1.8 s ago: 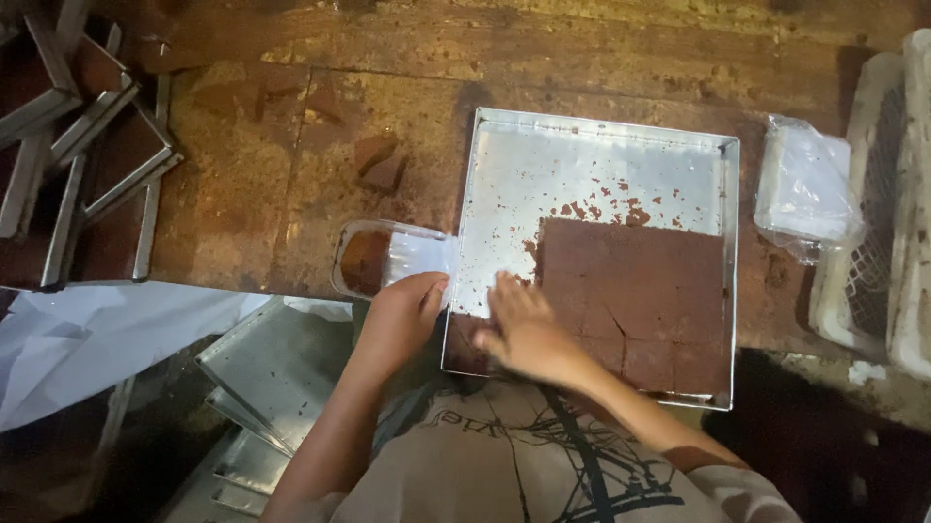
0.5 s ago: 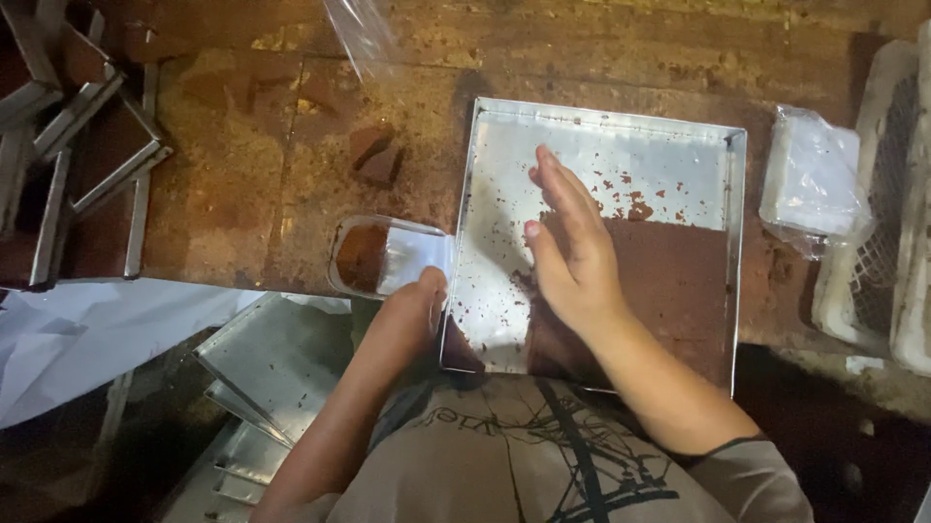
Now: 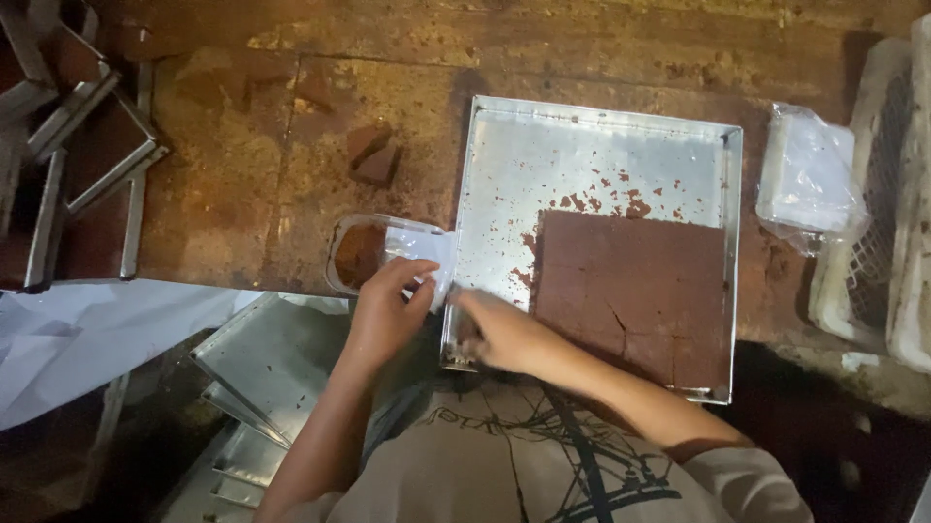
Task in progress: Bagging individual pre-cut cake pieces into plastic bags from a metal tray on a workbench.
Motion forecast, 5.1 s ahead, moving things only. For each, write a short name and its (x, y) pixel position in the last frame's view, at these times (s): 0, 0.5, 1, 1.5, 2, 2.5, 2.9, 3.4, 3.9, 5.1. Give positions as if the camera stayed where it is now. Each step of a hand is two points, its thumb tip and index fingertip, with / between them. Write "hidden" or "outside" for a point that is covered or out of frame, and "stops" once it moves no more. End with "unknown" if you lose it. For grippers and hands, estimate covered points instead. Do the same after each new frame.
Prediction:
brown cake wedge: (468, 337) (488, 256) hidden hidden hidden hidden hidden hidden hidden hidden
brown cake wedge: (570, 228) (570, 228) (570, 228) (556, 242) (519, 251) (541, 209) (543, 222) (491, 249) hidden hidden
brown cake wedge: (553, 248) (553, 248) (553, 248) (549, 250) (513, 259) (509, 258) (509, 258) (509, 258) (509, 258) (550, 250)
clear plastic bag: (425, 264) (493, 265) hidden hidden hidden hidden hidden hidden hidden hidden
clear plastic bag: hidden (421, 259) (421, 259) (424, 257) (423, 260) (424, 261) (425, 259) (496, 259) hidden hidden
clear plastic bag: hidden hidden hidden hidden hidden hidden hidden (422, 262) (419, 255) (546, 247)
left hand: (432, 283)/(437, 267) (491, 321)/(520, 295) (443, 271)/(408, 253) (415, 268)/(408, 254) (426, 274)/(389, 241) (420, 267)/(425, 259) (426, 267)/(430, 256) (493, 308)/(521, 277) (421, 275)/(402, 264) (444, 277)/(448, 264)
right hand: (467, 356)/(447, 305) (505, 292)/(479, 276) (598, 169)/(598, 145) (570, 274)/(571, 244) (515, 281)/(509, 238) (553, 219)/(556, 198) (558, 230)/(560, 208) (517, 286)/(521, 261) (511, 265)/(501, 210) (590, 266)/(549, 249)

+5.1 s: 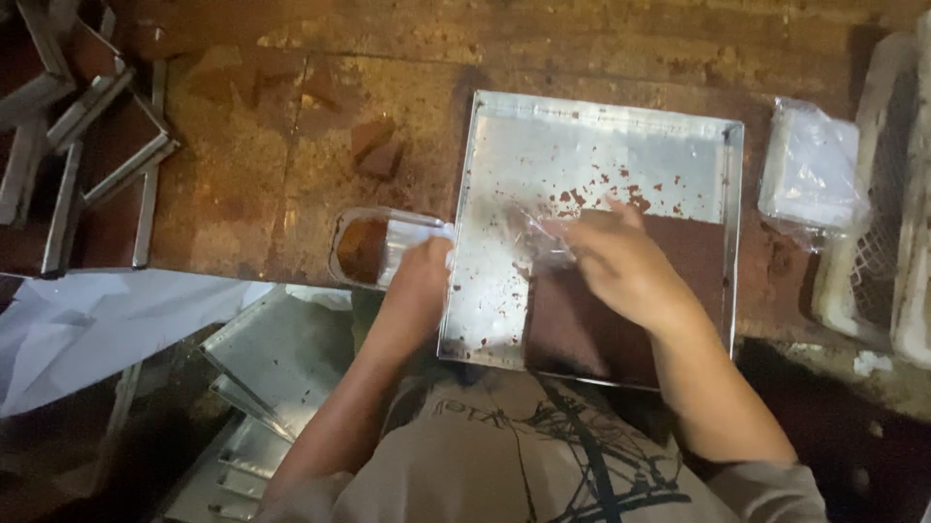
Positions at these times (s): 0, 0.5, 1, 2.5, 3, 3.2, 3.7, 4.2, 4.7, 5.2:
brown cake wedge: (559, 282) (554, 279) (530, 285) (566, 278) (608, 227) (598, 233) (588, 267) (506, 300) (560, 306) hidden
clear plastic bag: hidden (421, 249) (432, 247) (465, 285) (476, 330) (483, 347) (489, 330) (509, 311) (563, 306) hidden
left hand: (443, 270)/(447, 257) (436, 259)/(429, 251) (456, 262)/(442, 249) (460, 252)/(444, 250) (464, 321)/(483, 309) (456, 331)/(468, 332) (473, 315)/(487, 313) (497, 317)/(520, 273) (457, 243)/(438, 243) (432, 279)/(437, 263)
right hand: (584, 256)/(543, 239) (560, 304)/(570, 286) (538, 305)/(545, 222) (583, 284)/(588, 274) (624, 251)/(643, 221) (617, 254)/(635, 225) (604, 283)/(614, 257) (539, 334)/(523, 302) (593, 299)/(533, 271) (544, 320)/(536, 281)

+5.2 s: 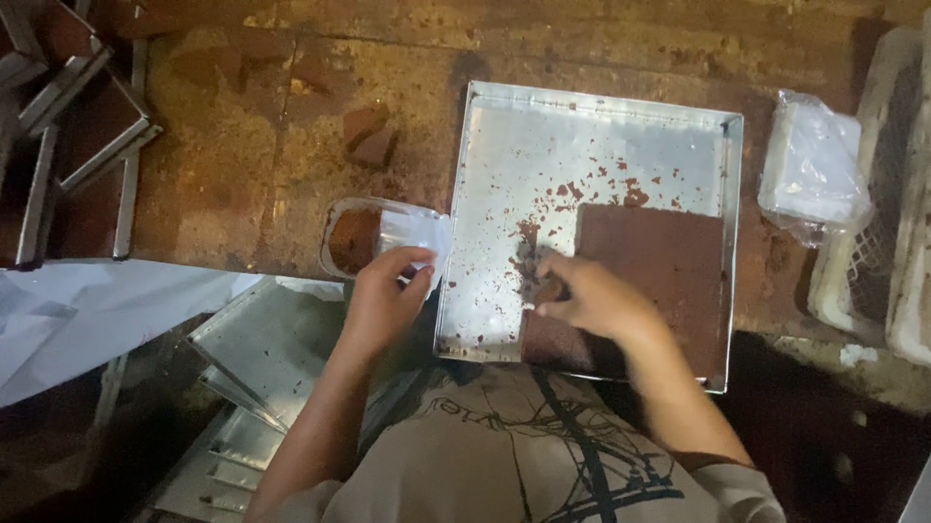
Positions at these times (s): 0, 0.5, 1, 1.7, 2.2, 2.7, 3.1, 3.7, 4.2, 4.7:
brown cake wedge: (547, 289) (496, 240) hidden hidden hidden hidden hidden hidden hidden hidden
brown cake wedge: (559, 333) (559, 333) (559, 333) (573, 283) (536, 257) hidden hidden hidden hidden hidden
brown cake wedge: (537, 346) (537, 346) (537, 346) (537, 346) (537, 346) (537, 346) (534, 293) hidden hidden hidden
brown cake wedge: hidden hidden hidden (590, 241) (590, 241) (590, 241) (590, 241) (590, 241) (590, 241) (536, 238)
brown cake wedge: hidden hidden hidden (612, 223) (612, 223) (612, 223) (612, 223) (612, 223) (612, 223) (560, 218)
clear plastic bag: (422, 244) (504, 259) hidden hidden hidden hidden hidden hidden hidden hidden
clear plastic bag: hidden (412, 246) (416, 245) (485, 287) (510, 254) hidden hidden hidden hidden hidden
clear plastic bag: hidden hidden hidden hidden (414, 249) (417, 241) (441, 261) hidden hidden hidden
clear plastic bag: hidden hidden hidden hidden hidden hidden hidden (410, 245) (417, 244) (437, 254)
left hand: (427, 273)/(433, 256) (551, 323)/(560, 303) (450, 274)/(434, 273) (458, 290)/(489, 257) (528, 339)/(574, 310) (445, 270)/(435, 264) (433, 274)/(451, 250) (452, 260)/(453, 247) (431, 254)/(415, 267) (436, 255)/(454, 239)
right hand: (541, 315)/(533, 275) (504, 270)/(508, 232) (548, 276)/(551, 214) (549, 295)/(579, 269) (552, 291)/(567, 241) (578, 251)/(573, 235) (529, 308)/(520, 284) (564, 276)/(525, 262) (596, 237)/(618, 214) (550, 239)/(561, 204)

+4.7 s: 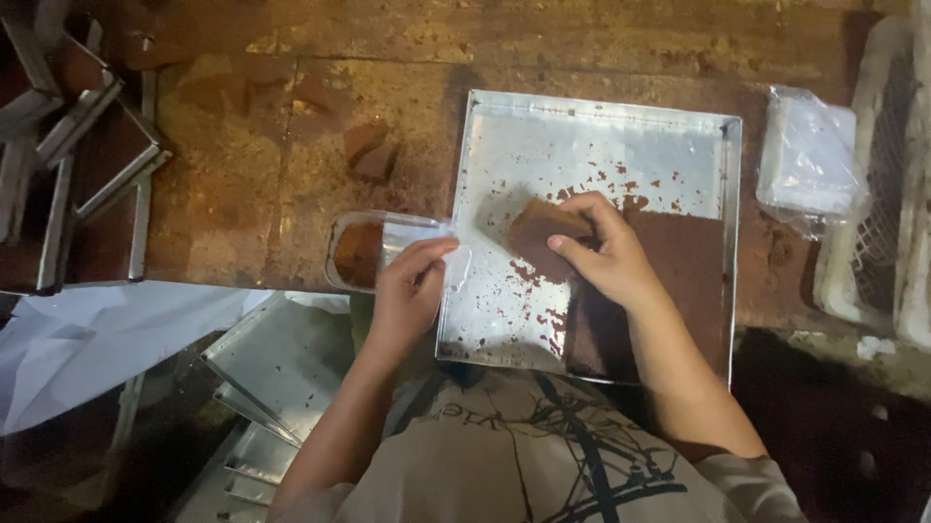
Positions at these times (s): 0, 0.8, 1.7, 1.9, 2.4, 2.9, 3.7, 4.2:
brown cake wedge: (537, 241) (533, 279) hidden hidden hidden hidden hidden hidden
brown cake wedge: (560, 221) (615, 198) (561, 221) (564, 234) (517, 248) hidden hidden hidden
brown cake wedge: hidden hidden (591, 290) (591, 290) (591, 290) (591, 290) (542, 257) (578, 330)
clear plastic bag: (441, 261) (528, 282) hidden hidden hidden hidden hidden hidden
clear plastic bag: hidden (416, 257) (414, 248) (423, 253) (519, 257) hidden hidden hidden
clear plastic bag: hidden hidden hidden hidden (410, 258) (419, 249) (493, 258) (583, 334)
left hand: (440, 263)/(456, 246) (522, 314)/(552, 287) (436, 286)/(441, 278) (435, 269)/(448, 254) (523, 322)/(555, 270) (451, 270)/(446, 278) (494, 294)/(500, 234) (494, 293)/(510, 281)
right hand: (551, 242)/(560, 207) (560, 320)/(555, 322) (573, 231)/(580, 200) (579, 243)/(586, 217) (540, 280)/(501, 235) (599, 232)/(603, 198) (558, 279)/(553, 255) (577, 296)/(551, 303)

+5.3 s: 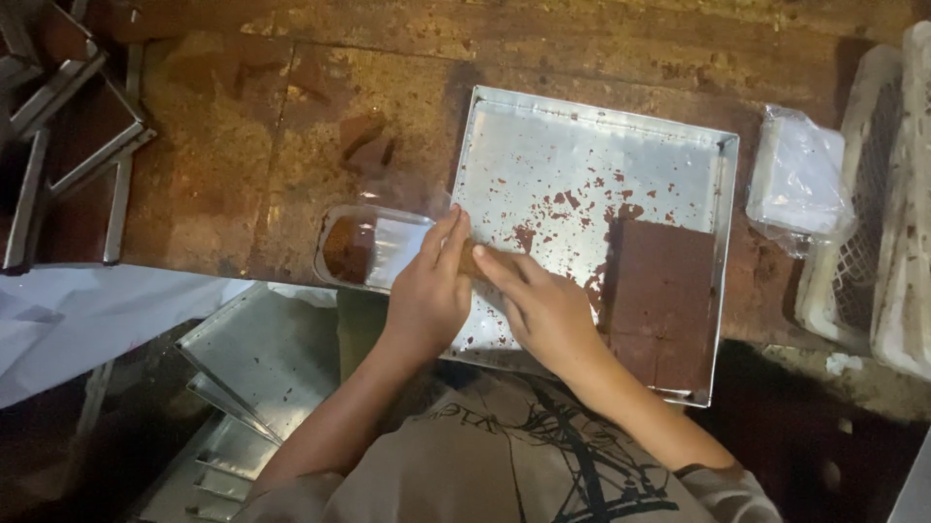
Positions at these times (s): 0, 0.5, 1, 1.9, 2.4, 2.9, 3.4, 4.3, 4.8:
brown cake wedge: (473, 261) (520, 277) hidden hidden hidden hidden hidden hidden hidden
brown cake wedge: (588, 350) (588, 350) (588, 350) (568, 342) (575, 314) (493, 262) hidden hidden hidden
brown cake wedge: hidden hidden (579, 361) (579, 361) (579, 361) (579, 361) (579, 361) (513, 285) hidden
clear plastic bag: (474, 276) (513, 273) hidden hidden hidden hidden hidden hidden hidden
clear plastic bag: hidden hidden (411, 244) (410, 247) (411, 248) (496, 269) hidden hidden hidden
clear plastic bag: hidden hidden hidden hidden hidden (406, 253) (414, 249) (494, 258) hidden
left hand: (454, 266)/(468, 219) (458, 283)/(466, 290) (441, 268)/(433, 285) (422, 269)/(420, 281) (439, 278)/(443, 275) (494, 311)/(515, 282) (433, 282)/(427, 275) (496, 301)/(517, 265) (431, 276)/(426, 276)
right hand: (513, 291)/(473, 250) (570, 305)/(520, 284) (740, 202)/(683, 132) (571, 377)/(558, 321) (554, 335)/(558, 305) (509, 320)/(514, 318) (568, 290)/(584, 290) (506, 295)/(478, 285) (593, 251)/(599, 175)

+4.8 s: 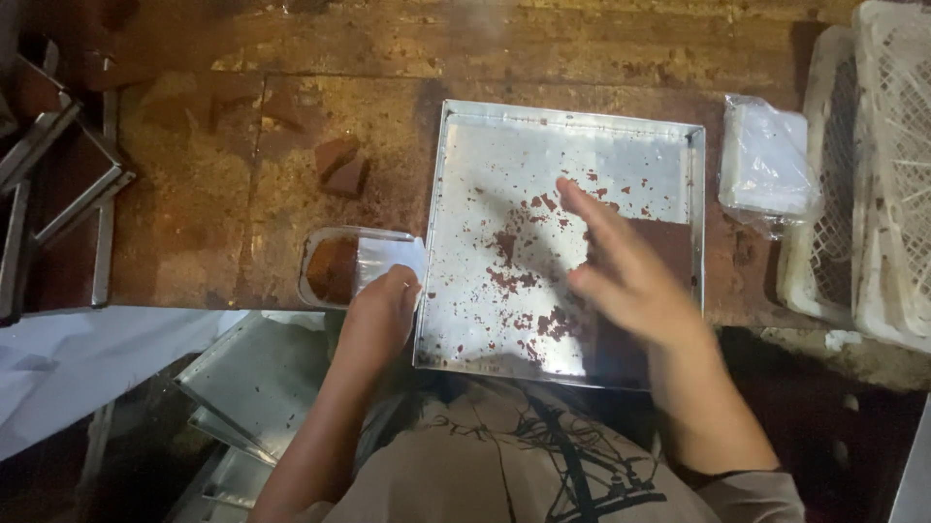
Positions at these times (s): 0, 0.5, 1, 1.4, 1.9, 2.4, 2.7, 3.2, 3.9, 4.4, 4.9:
brown cake wedge: (618, 238) (618, 238) (549, 246) (465, 288) (484, 277) (522, 352) hidden hidden hidden hidden hidden
brown cake wedge: hidden hidden hidden (483, 304) (490, 297) (498, 289) (498, 289) (455, 286) hidden hidden hidden
brown cake wedge: hidden hidden hidden (448, 327) (455, 332) (455, 332) (455, 332) (455, 332) (455, 332) (485, 266) (466, 307)
clear plastic bag: (391, 264) (388, 263) (390, 263) (394, 266) (441, 278) (523, 350) hidden hidden hidden hidden hidden
clear plastic bag: hidden hidden hidden hidden hidden (388, 267) (397, 270) (452, 293) hidden hidden hidden
clear plastic bag: hidden hidden hidden hidden hidden hidden hidden (385, 271) (396, 271) (405, 267) (463, 308)
left hand: (417, 292)/(413, 291) (421, 281)/(411, 293) (420, 282)/(412, 296) (403, 280)/(404, 275) (437, 301)/(446, 257) (443, 309)/(456, 286) (425, 293)/(410, 288) (440, 304)/(454, 257) (424, 294)/(414, 293) (416, 301)/(429, 276) (443, 305)/(462, 257)
right hand: (565, 255)/(565, 181) (584, 247)/(648, 219) (534, 274)/(551, 234) (460, 319)/(473, 271) (517, 294)/(499, 271) (545, 322)/(502, 319) (518, 294)/(518, 256) (483, 317)/(457, 285) (491, 276)/(487, 244) (481, 289)/(483, 260) (502, 338)/(466, 299)

